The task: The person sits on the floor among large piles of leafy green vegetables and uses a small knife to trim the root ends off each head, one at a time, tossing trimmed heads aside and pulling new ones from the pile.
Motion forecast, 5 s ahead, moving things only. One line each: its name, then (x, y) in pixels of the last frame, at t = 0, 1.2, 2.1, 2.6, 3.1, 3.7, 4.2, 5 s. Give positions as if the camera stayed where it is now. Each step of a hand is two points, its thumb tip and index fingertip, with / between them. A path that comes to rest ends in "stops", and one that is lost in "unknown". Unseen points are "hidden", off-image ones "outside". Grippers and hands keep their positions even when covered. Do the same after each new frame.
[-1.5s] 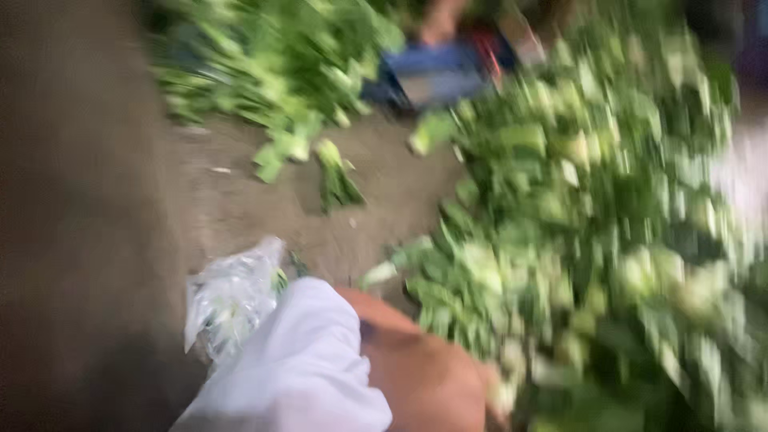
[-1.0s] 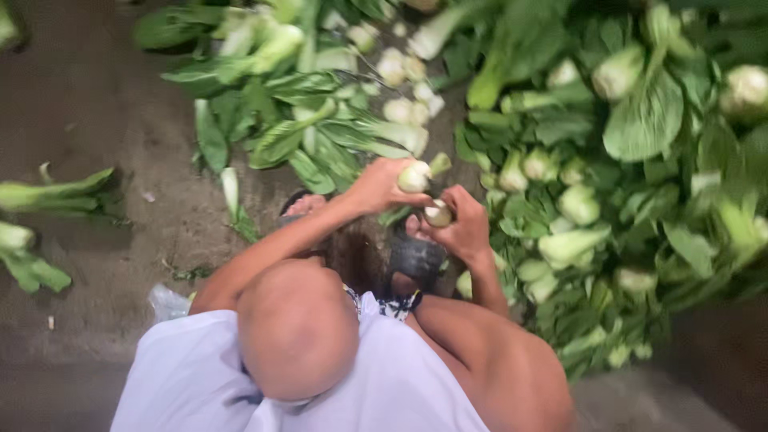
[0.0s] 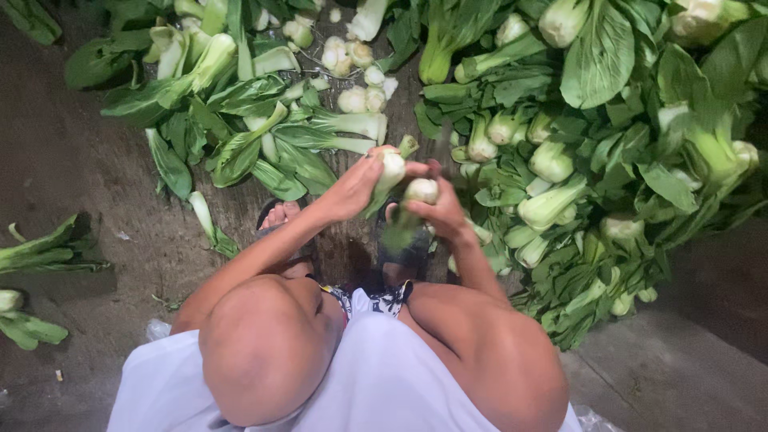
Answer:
small red-handled knife: (430, 172) (441, 171) (412, 90) (391, 144) (369, 201) hidden hidden (399, 140)
bok choy head: (388, 172) (84, 162) hidden hidden hidden hidden hidden hidden
bok choy head: (418, 198) (100, 182) hidden hidden hidden hidden hidden hidden
bok choy head: (442, 46) (442, 46) (427, 78) (351, 188) (352, 184) (351, 182) (422, 165) hidden
left hand: (384, 168)/(405, 167) (108, 184)/(142, 168) (348, 186)/(341, 149) (371, 210)/(367, 172) (371, 206)/(366, 183) (368, 209)/(363, 173) (340, 124)/(329, 106) outside
right hand: (409, 205)/(407, 170) (422, 180)/(420, 174) (393, 127)/(403, 114) (408, 188)/(402, 187) (386, 198)/(395, 186) (441, 162)/(427, 180) (457, 140)/(448, 137) (389, 162)/(383, 157)

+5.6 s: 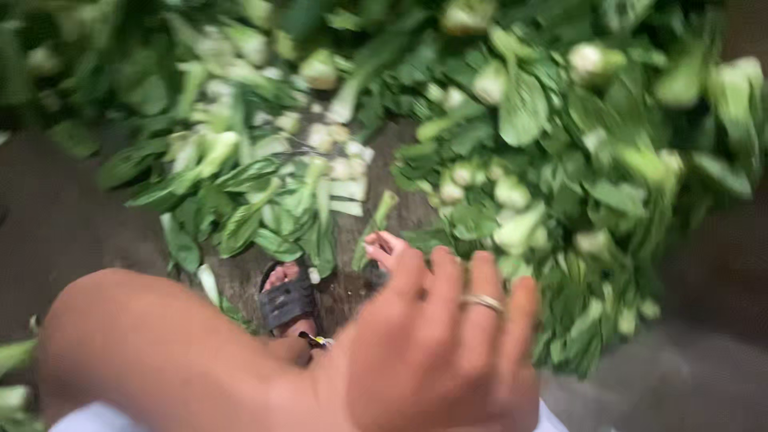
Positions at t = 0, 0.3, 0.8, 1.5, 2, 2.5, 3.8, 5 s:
small red-handled knife: (383, 234) (380, 255) (445, 265) (532, 279) (543, 267) (522, 270) hidden (439, 217)
bunch of bok choy: hidden (520, 221) (520, 221) (520, 221) (526, 220) (528, 219) (419, 179) hidden
left hand: (496, 331)/(509, 270) (570, 309)/(588, 270) (531, 270)/(508, 237) (506, 199)/(481, 170) (506, 210)/(496, 177) (513, 212)/(496, 186) (390, 239)/(394, 194) (370, 196)/(362, 164)
right hand: (370, 246)/(367, 241) (368, 257)/(366, 252) (455, 261)/(449, 255) (534, 269)/(544, 266) (537, 254)/(552, 247) (536, 257)/(556, 246) (423, 255)/(435, 227) (428, 221)/(428, 225)

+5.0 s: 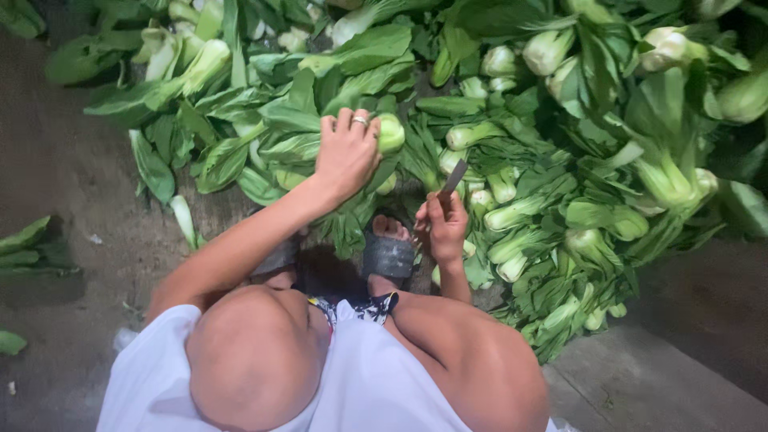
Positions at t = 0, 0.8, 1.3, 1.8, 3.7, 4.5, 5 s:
small red-handled knife: (444, 194) (436, 182) (368, 182) (339, 161) (427, 76) (473, 170) (463, 180)
bok choy head: (366, 134) (341, 133) (334, 150) (314, 140) hidden hidden hidden
left hand: (373, 156)/(371, 118) (351, 173)/(333, 111) (356, 188)/(344, 138) (342, 177)/(319, 133) outside (322, 90)/(328, 48) (304, 99)/(299, 74)
right hand: (432, 197)/(430, 200) (428, 187)/(417, 192) (391, 166)/(389, 179) (363, 137)/(369, 158) (444, 57)/(419, 99) (488, 161)/(456, 179) (477, 170)/(449, 186)

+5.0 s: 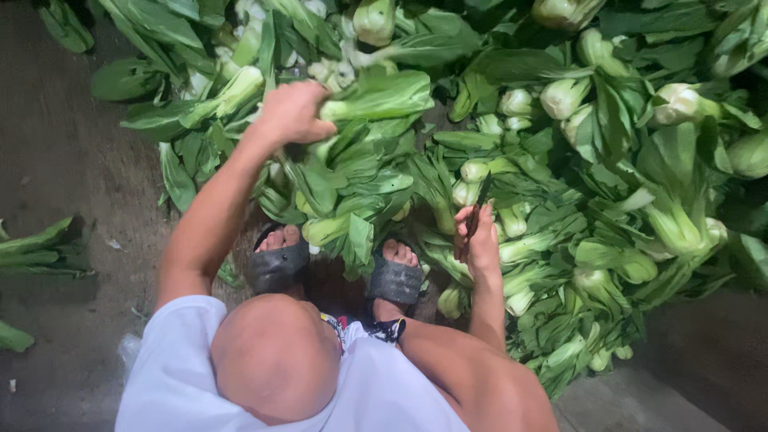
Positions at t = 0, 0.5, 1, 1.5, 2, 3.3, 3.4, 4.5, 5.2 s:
small red-handled knife: (475, 214) (460, 210) (453, 209) (455, 190) hidden hidden hidden (501, 152) (529, 172)
small leafy bok choy piece: (374, 100) (253, 66) (179, 56) stops
bok choy head: hidden (267, 133) (283, 78) (286, 101) (337, 152) (351, 169) (355, 171) (453, 207) (474, 218)
bok choy head: (336, 174) (336, 174) (336, 174) (336, 174) (336, 174) (336, 174) (336, 174) (336, 174) (345, 222)
left hand: (327, 127)/(325, 103) (210, 71)/(209, 59) (294, 69)/(267, 56) (288, 112)/(276, 72) (348, 192)/(339, 132) (367, 205)/(366, 169) (368, 197)/(367, 152) (315, 175)/(297, 145) (319, 260)/(317, 221)
right hand: (490, 206)/(461, 219) (472, 203)/(447, 216) (466, 201)/(439, 214) (445, 204)/(432, 201) (414, 202)/(423, 198) (466, 130)/(460, 144) (434, 154)/(424, 169) (471, 214)/(462, 172) (494, 235)/(490, 189)

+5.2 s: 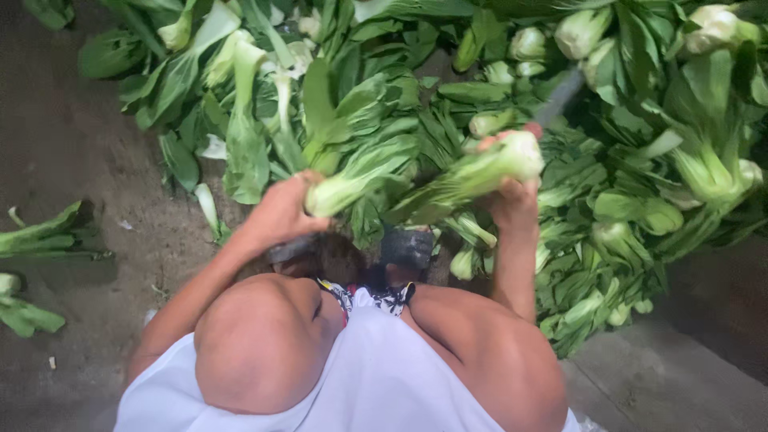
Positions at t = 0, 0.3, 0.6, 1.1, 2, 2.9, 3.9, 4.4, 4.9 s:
small red-handled knife: (546, 113) (495, 166) (401, 184) (388, 197) (466, 143) (442, 87) (448, 128) (449, 148) (449, 134)
bok choy head: (486, 172) (482, 194) (419, 210) (412, 218) (468, 171) (423, 157) hidden hidden hidden
bok choy head: (350, 182) (322, 143) (358, 161) (363, 174) (354, 168) (389, 136) hidden hidden hidden
bok choy head: (343, 185) (343, 185) (343, 185) (343, 185) (343, 185) (343, 185) (343, 185) (335, 107) (414, 176)
left hand: (327, 224)/(323, 185) (327, 178)/(336, 127) (381, 203)/(372, 155) (381, 208)/(378, 171) (350, 164)/(377, 146) (385, 104)/(368, 71) unknown
right hand: (508, 185)/(503, 137) (445, 208)/(469, 168) (394, 217)/(415, 181) (398, 225)/(406, 187) (442, 194)/(444, 162) (445, 121)/(424, 101) (433, 164)/(428, 146) (437, 179)/(430, 165) (434, 178)/(422, 159)

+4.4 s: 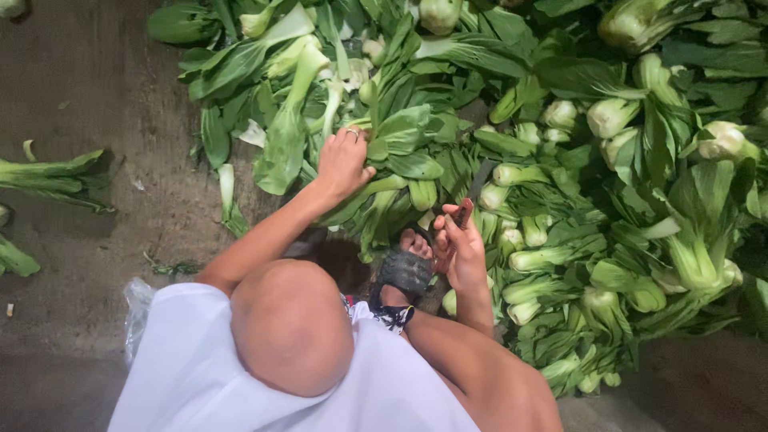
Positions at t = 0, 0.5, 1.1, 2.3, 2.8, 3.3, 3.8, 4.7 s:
small red-handled knife: (470, 198) (473, 186) hidden (419, 223) (445, 202) (457, 229) (542, 235) (431, 233)
bok choy head: (382, 138) (435, 216) (421, 191) (405, 208) (415, 213) (435, 243) (490, 268) (432, 258)
bok choy head: hidden hidden hidden hidden hidden (424, 193) (418, 207) (420, 212)
bok choy outer leaves: hidden hidden hidden hidden hidden (393, 214) (323, 141) (323, 141)
left hand: (374, 172)/(368, 130) (406, 231)/(441, 245) (413, 234)/(425, 186) (410, 241)/(418, 208) (412, 237)/(424, 197) (391, 222)/(401, 197) (404, 220)/(424, 200) (425, 248)/(432, 202)
right hand: (453, 223)/(448, 209) (452, 221)/(442, 201) (425, 252)/(439, 208) (442, 217)/(443, 232) (432, 232)/(436, 203) (441, 271)/(439, 227) (507, 301)/(504, 236) (414, 275)/(444, 239)

